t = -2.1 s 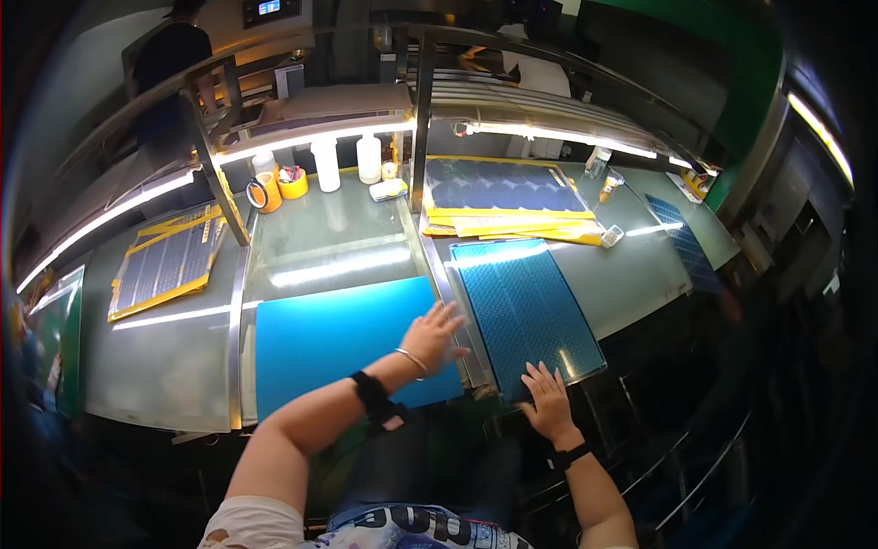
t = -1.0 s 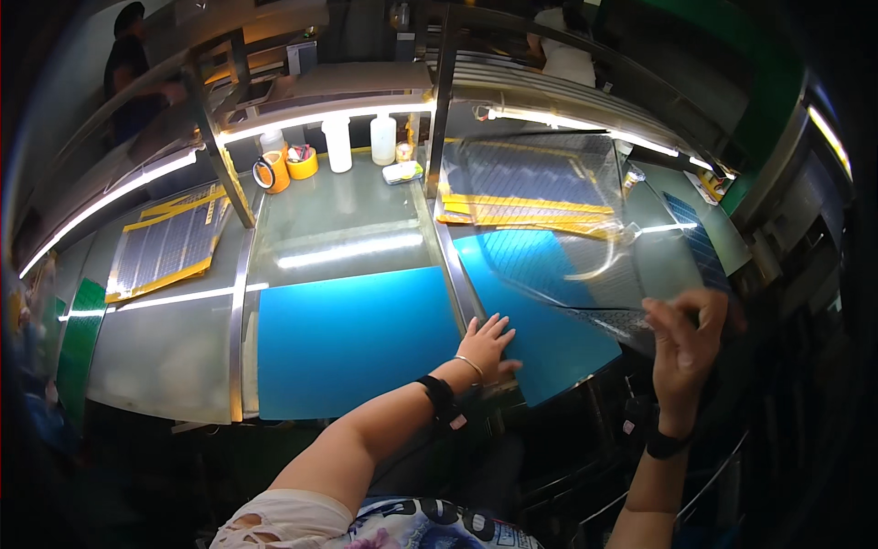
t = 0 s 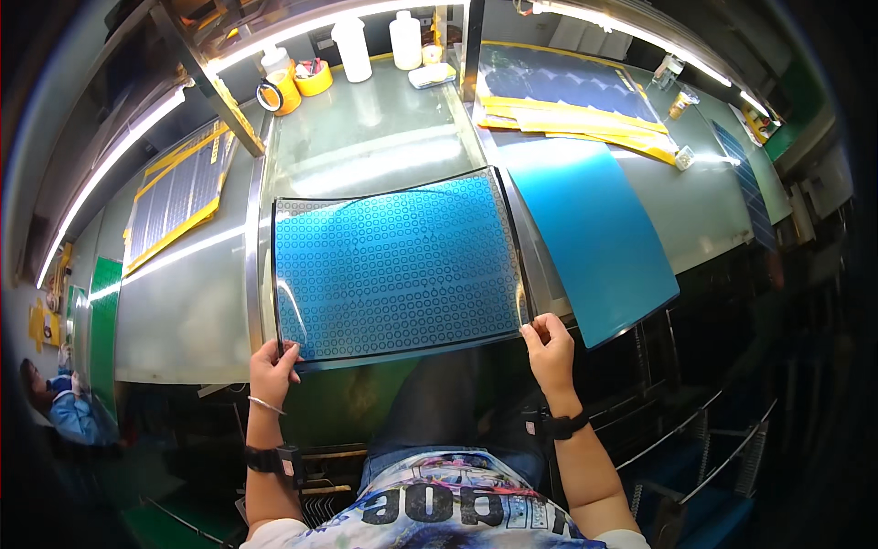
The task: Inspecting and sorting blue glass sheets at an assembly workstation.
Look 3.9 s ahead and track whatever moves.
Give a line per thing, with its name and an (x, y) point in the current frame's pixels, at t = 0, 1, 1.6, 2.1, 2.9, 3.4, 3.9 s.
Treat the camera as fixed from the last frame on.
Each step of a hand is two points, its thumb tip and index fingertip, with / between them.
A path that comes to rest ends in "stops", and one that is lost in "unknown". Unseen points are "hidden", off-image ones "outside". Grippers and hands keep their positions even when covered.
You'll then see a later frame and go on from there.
left hand: (296, 349)/(296, 351) (293, 354)/(290, 347) (299, 358)/(277, 339) (301, 362)/(307, 343) (312, 239)/(293, 220) (302, 239)/(282, 221) (358, 349)/(356, 318)
right hand: (528, 328)/(533, 332) (537, 324)/(544, 331) (540, 323)/(548, 323) (508, 214)/(498, 192) (511, 214)/(499, 184) (531, 348)/(521, 319) (514, 327)/(504, 304)

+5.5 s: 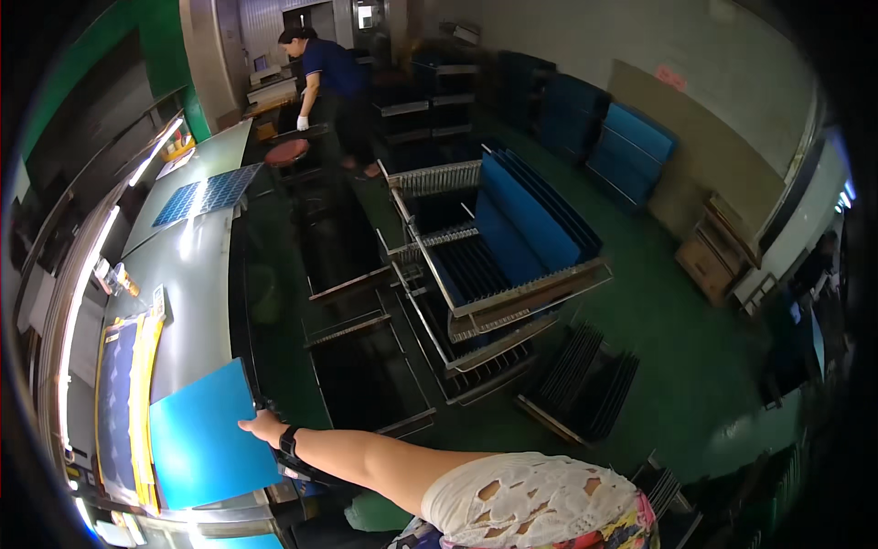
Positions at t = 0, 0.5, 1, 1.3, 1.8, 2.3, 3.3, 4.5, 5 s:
blue sheet: (209, 436) (160, 441) (209, 480) (209, 485) (208, 486) (222, 456) (200, 466) stops
transparent patterned film with black border: hidden (162, 440) (215, 474) (217, 476) (210, 483) (92, 428) outside outside outside
left hand: outside outside/(197, 522) (231, 531)/(230, 494) (234, 534)/(231, 492) (235, 536)/(233, 485) (250, 477)/(268, 473) outside unknown
right hand: (235, 421)/(243, 419) (235, 427)/(203, 421) (315, 519)/(294, 512) (302, 513)/(290, 508) (295, 511)/(289, 506) (131, 364)/(131, 371) (272, 512)/(272, 509) (283, 513)/(279, 507) (281, 514)/(277, 508)

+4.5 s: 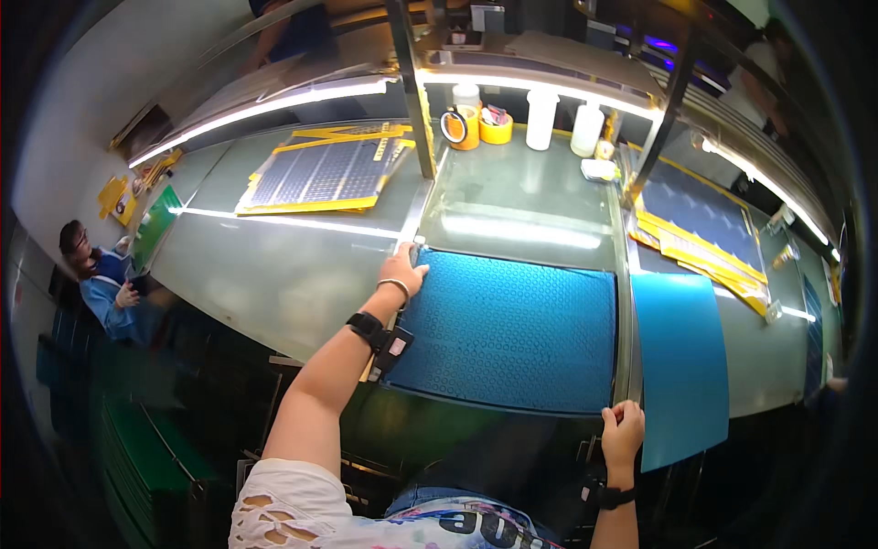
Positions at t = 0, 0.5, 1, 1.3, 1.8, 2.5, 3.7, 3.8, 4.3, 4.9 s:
blue sheet: (508, 334) (508, 334) (508, 334) (508, 334) (508, 334) (519, 348) hidden (791, 72) hidden hidden
blue sheet: (683, 364) (683, 364) (683, 364) (683, 364) (683, 364) (683, 364) (683, 364) (683, 364) (683, 364) (661, 353)
left hand: (424, 266)/(411, 247) (419, 265)/(419, 249) (426, 269)/(423, 250) (423, 271)/(418, 251) (426, 274)/(416, 248) (397, 358)/(367, 340) (471, 376)/(461, 329) (462, 383)/(452, 333) (453, 395)/(445, 345) (456, 384)/(444, 335)
right hand: (607, 413)/(616, 417) (607, 411)/(617, 415) (606, 318)/(604, 295) (599, 295)/(598, 271) (614, 360)/(615, 330) (603, 431)/(602, 424) (825, 148)/(817, 137) (792, 113)/(787, 106) (757, 137)/(748, 140) (713, 418)/(713, 416)

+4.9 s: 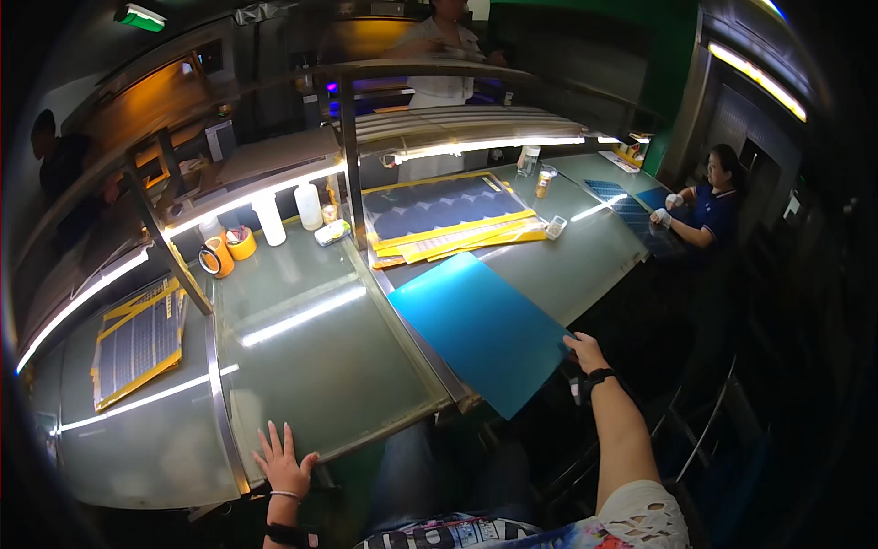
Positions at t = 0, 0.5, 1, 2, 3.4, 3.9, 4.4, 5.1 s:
blue sheet: (480, 329) (473, 388) (666, 360) (590, 464) hidden hidden hidden hidden
left hand: (321, 455)/(287, 425) (311, 453)/(281, 422) (292, 444)/(267, 416) (267, 443)/(250, 415) (294, 450)/(278, 429) (349, 467)/(350, 458) (342, 459)/(353, 435) (283, 366)/(296, 366)
right hand: (570, 337)/(572, 335) (524, 447)/(514, 443) (621, 433)/(617, 432) (567, 481)/(572, 485) (568, 458)/(572, 461) outside outside outside

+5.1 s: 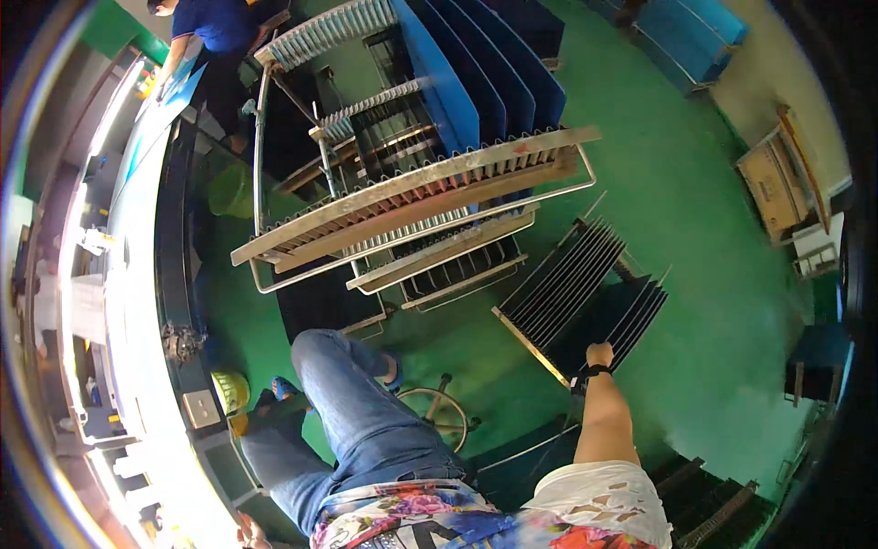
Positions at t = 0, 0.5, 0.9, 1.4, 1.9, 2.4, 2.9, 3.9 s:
blue sheet: (597, 318) (603, 324) (633, 328) hidden (87, 63) (127, 407) (156, 438) (214, 474)
left hand: (229, 522)/(234, 509) (230, 527)/(235, 520) (254, 509)/(258, 502) (243, 473)/(250, 454) (242, 488)/(245, 470) (220, 525)/(221, 500) (240, 508)/(248, 491) (285, 542)/(291, 538)
right hand: (595, 344)/(599, 346) (600, 347)/(599, 351) (667, 337)/(663, 346) unknown

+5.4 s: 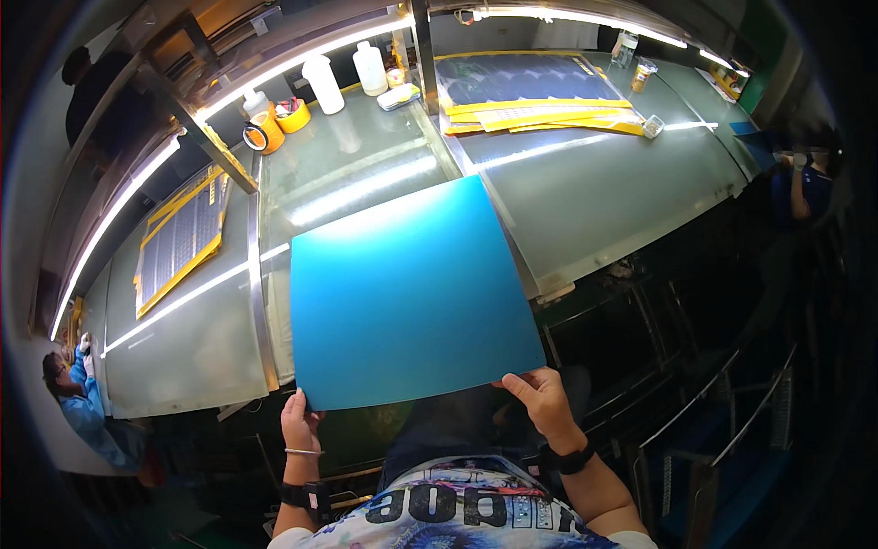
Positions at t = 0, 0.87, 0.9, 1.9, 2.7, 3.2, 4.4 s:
blue sheet: (409, 295) (493, 178) (501, 159) (353, 288) (360, 279) (479, 308) (479, 308)
left hand: (295, 388)/(305, 398) (398, 415)/(412, 418) (397, 414)/(411, 416) (378, 355)/(405, 360) (355, 351)/(375, 361) (438, 385)/(421, 344) (453, 370)/(433, 341)
right hand: (508, 379)/(498, 371) (533, 308)/(528, 305) (548, 292)/(539, 297) (537, 356)/(530, 339) (564, 441)/(584, 414) (542, 427)/(560, 408) (543, 434)/(565, 406)

